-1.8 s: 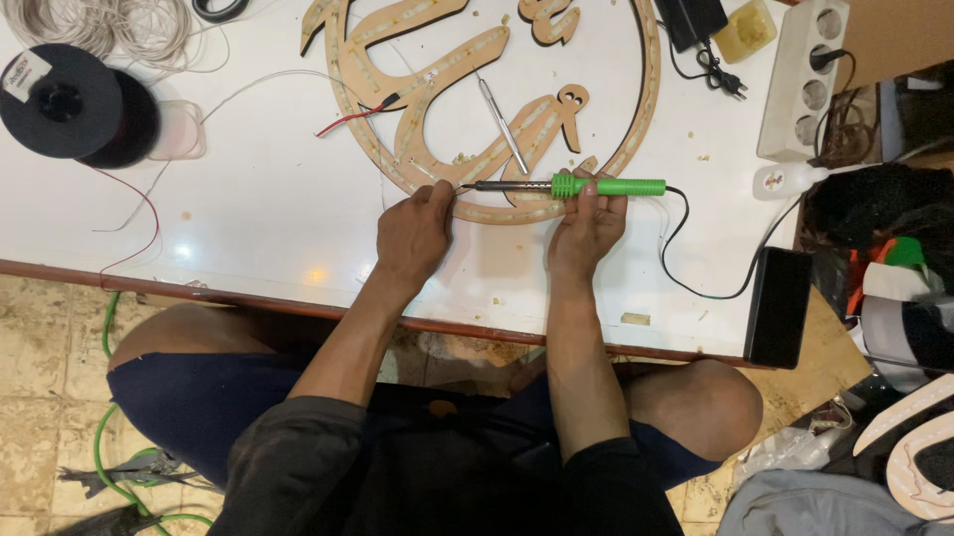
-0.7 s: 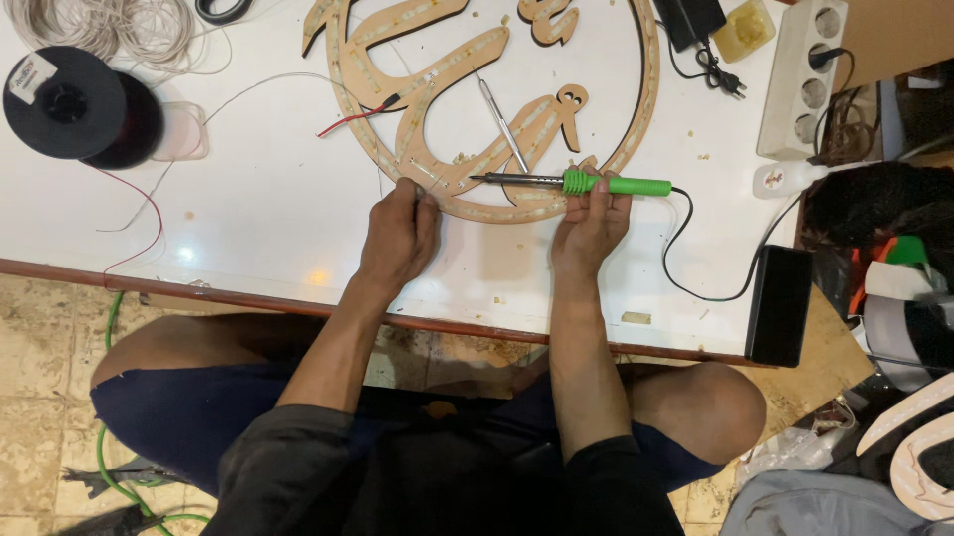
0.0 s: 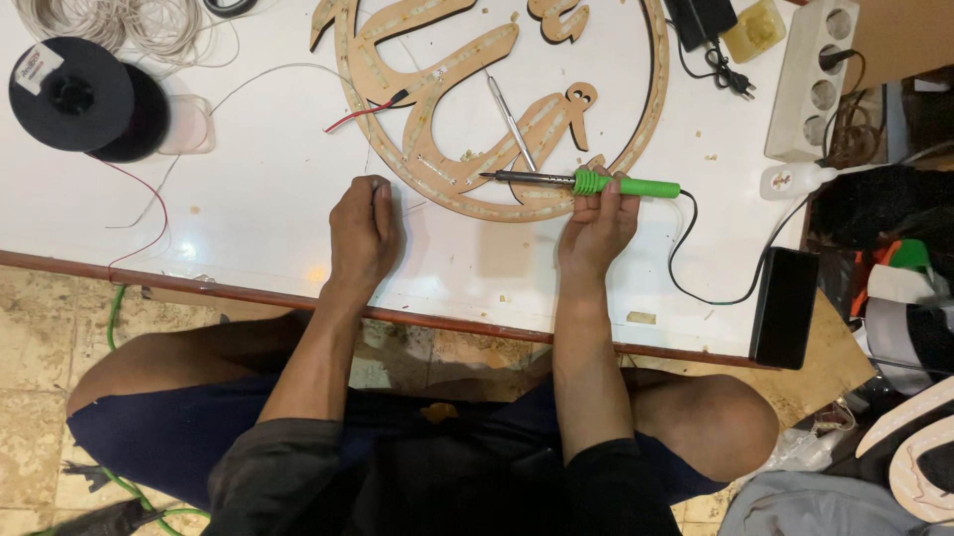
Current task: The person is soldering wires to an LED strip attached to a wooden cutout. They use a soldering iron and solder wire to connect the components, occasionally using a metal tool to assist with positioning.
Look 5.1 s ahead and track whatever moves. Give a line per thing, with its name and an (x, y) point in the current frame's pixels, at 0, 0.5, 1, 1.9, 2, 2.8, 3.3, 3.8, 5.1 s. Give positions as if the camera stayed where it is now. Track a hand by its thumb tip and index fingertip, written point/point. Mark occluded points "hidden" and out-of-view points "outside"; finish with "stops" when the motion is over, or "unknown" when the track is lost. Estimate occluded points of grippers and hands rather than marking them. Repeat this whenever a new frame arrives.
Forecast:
green soldering iron: (584, 182) (584, 182) (584, 181) (584, 181) (584, 183) (665, 196) (764, 171) (672, 184) (649, 209)
thin white wire: (274, 69) (274, 68) (275, 65) (278, 62) (280, 64) (305, 67) (303, 61) (305, 64) (296, 65)
left hand: (378, 187)/(386, 192) (375, 181)/(383, 195) (387, 183)/(394, 181) (404, 185)/(397, 196) (406, 184)/(399, 201) (425, 177)/(413, 212) (421, 171)/(406, 204) (431, 178)/(421, 208) (400, 177)/(391, 207)
right hand: (617, 182)/(620, 174) (619, 182)/(620, 174) (620, 183)/(621, 176) (622, 180)/(620, 173) (622, 181)/(619, 174) (682, 174)/(691, 186) (787, 171)/(802, 161) (650, 203)/(643, 198) (590, 270)/(627, 219)

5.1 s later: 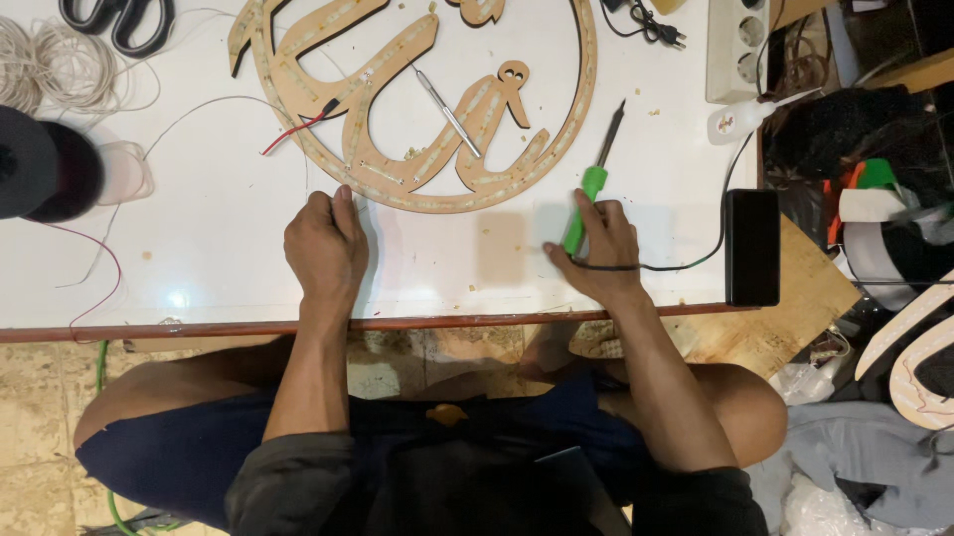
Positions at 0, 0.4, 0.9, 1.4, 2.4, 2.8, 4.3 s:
green soldering iron: (595, 179) (603, 159) (611, 158) stops
silver craft knife: (446, 112) (446, 112) (446, 112) (446, 112) (446, 112) (457, 94) (476, 208)
round wooden cutout with LED strips: (423, 49) (423, 49) (423, 49) (423, 49) (424, 41) (424, 41) (405, 26)
thin white wire: (210, 100) (204, 101) (196, 104) (189, 108) (167, 109) (161, 100) (215, 96)
left hand: (340, 191)/(340, 223) (335, 192)/(338, 223) (339, 190)/(335, 222) (336, 189)/(335, 215) (358, 197)/(355, 230) (389, 199)/(370, 191) (455, 197)/(431, 189)
right hand: (551, 249)/(577, 193) (567, 232)/(600, 185) (528, 257)/(590, 221) (473, 271)/(476, 244) (492, 199)/(482, 179) (476, 125)/(471, 93) (491, 231)/(474, 202)

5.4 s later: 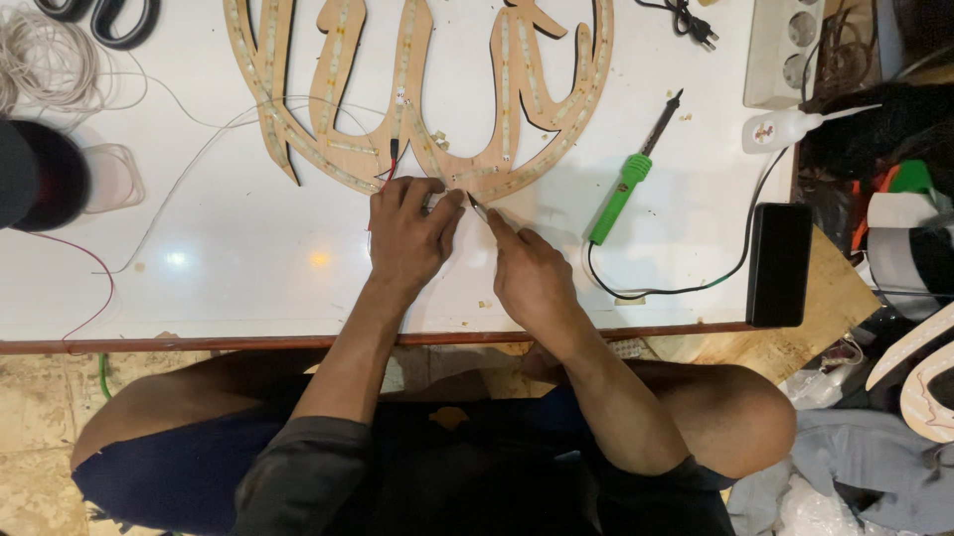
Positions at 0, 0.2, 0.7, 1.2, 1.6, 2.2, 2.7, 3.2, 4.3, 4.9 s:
silver craft knife: (495, 228) (510, 228) (526, 226) (511, 234) (505, 236) (510, 235) (491, 237) (501, 232) stops
thin white wire: (224, 127) (228, 130) (241, 138) stops
left hand: (459, 206)/(458, 198) (462, 208)/(454, 205) (448, 208)/(473, 193) (469, 212)/(450, 210) (464, 210)/(468, 206) (459, 212)/(420, 194) (459, 211)/(464, 205) stops
right hand: (505, 244)/(490, 212) (522, 247)/(506, 215) (532, 239)/(520, 208) (520, 245)/(506, 217) (513, 255)/(499, 220) (519, 249)/(508, 216) (500, 268)/(489, 224) (511, 253)/(495, 218) (507, 255)/(493, 218) (506, 244)/(492, 213)

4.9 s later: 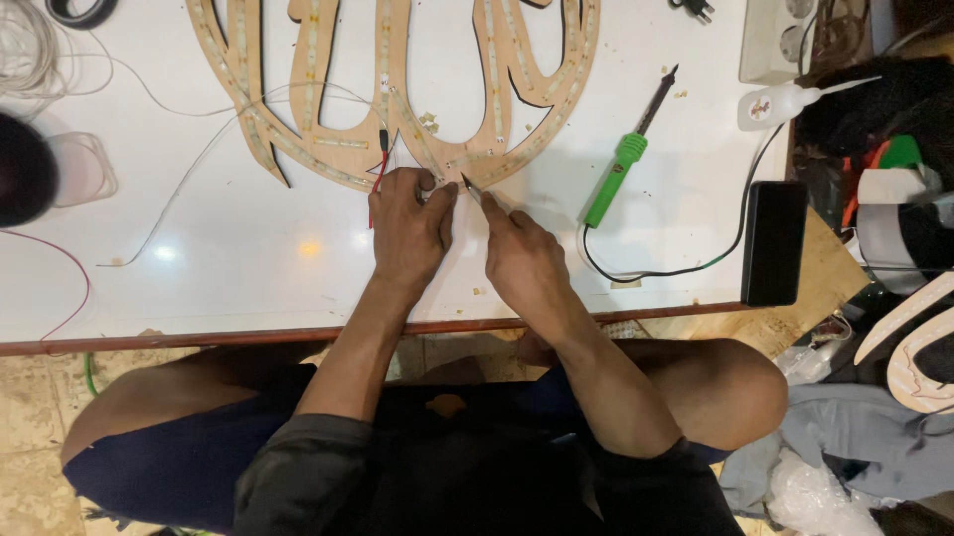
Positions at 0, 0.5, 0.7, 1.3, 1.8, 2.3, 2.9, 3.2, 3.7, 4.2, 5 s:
silver craft knife: (492, 211) (498, 215) (499, 219) (509, 194) (492, 181) (496, 181) (484, 206) (484, 205) (487, 200) (486, 202) (475, 214)
left hand: (448, 193)/(451, 194) (449, 192)/(452, 192) (448, 193)/(451, 193) (454, 190)/(392, 155) (446, 186)/(375, 142) (427, 183)/(387, 142) (450, 193)/(386, 143) (447, 185)/(390, 145) (429, 180)/(391, 144) (412, 177)/(388, 144) (398, 188)/(376, 155)
right hand: (499, 228)/(484, 196) (497, 226)/(482, 200) (499, 233)/(481, 205) (510, 211)/(505, 174) (482, 201)/(483, 167) (480, 191)/(486, 155) (492, 216)/(494, 183) (493, 215)/(497, 183) (495, 211)/(495, 182) (450, 210)/(452, 182) (426, 196)/(429, 199)

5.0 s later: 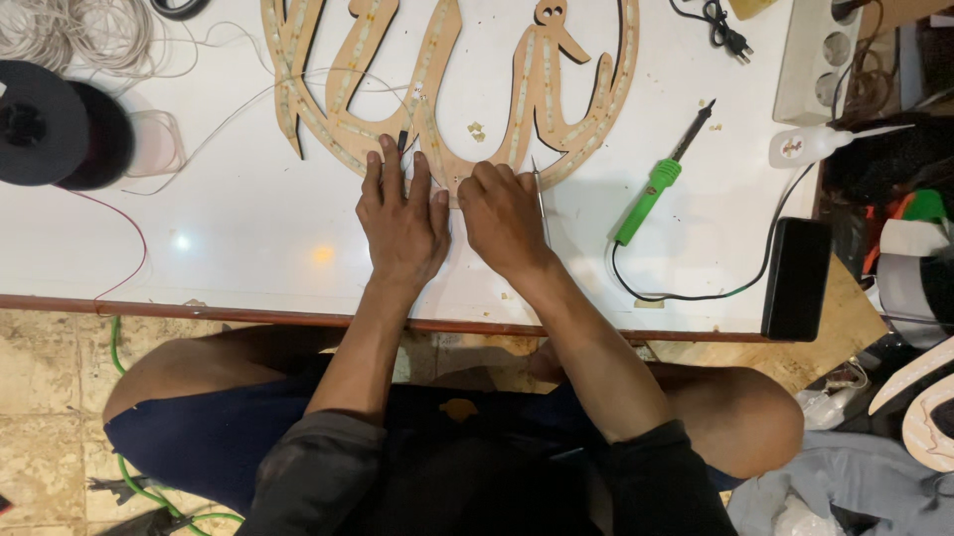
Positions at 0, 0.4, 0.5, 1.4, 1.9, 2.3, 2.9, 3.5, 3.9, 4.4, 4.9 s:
left hand: (442, 190)/(424, 158) (445, 190)/(422, 161) (445, 191)/(422, 161) (450, 192)/(424, 163) (450, 189)/(424, 161) (451, 190)/(426, 162) (455, 197)/(428, 165) stops

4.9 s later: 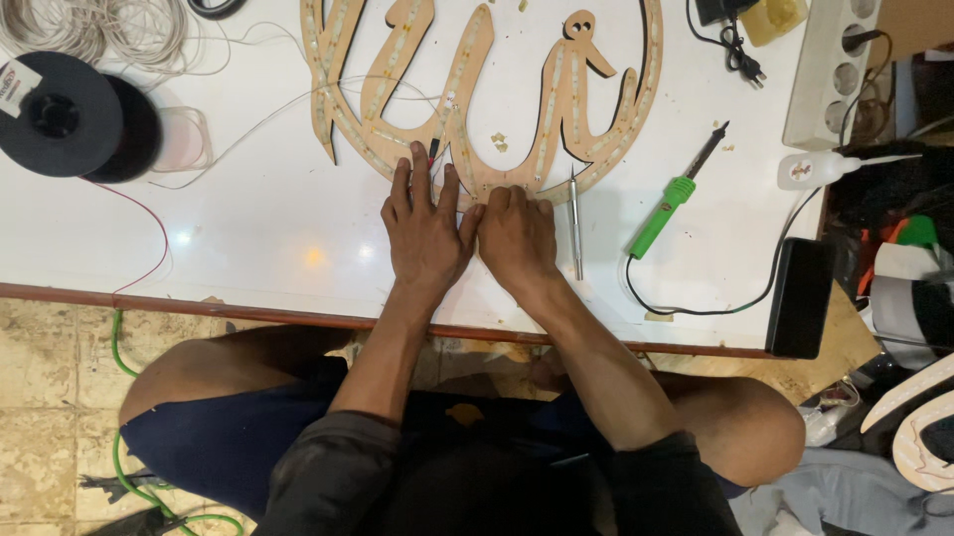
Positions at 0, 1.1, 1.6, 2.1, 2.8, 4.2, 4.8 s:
right hand: (486, 208)/(497, 211) (494, 212)/(495, 218) (485, 207)/(498, 211) (484, 294)/(487, 306) (491, 237)/(495, 207) (488, 207)/(491, 214) (498, 202)/(501, 199)

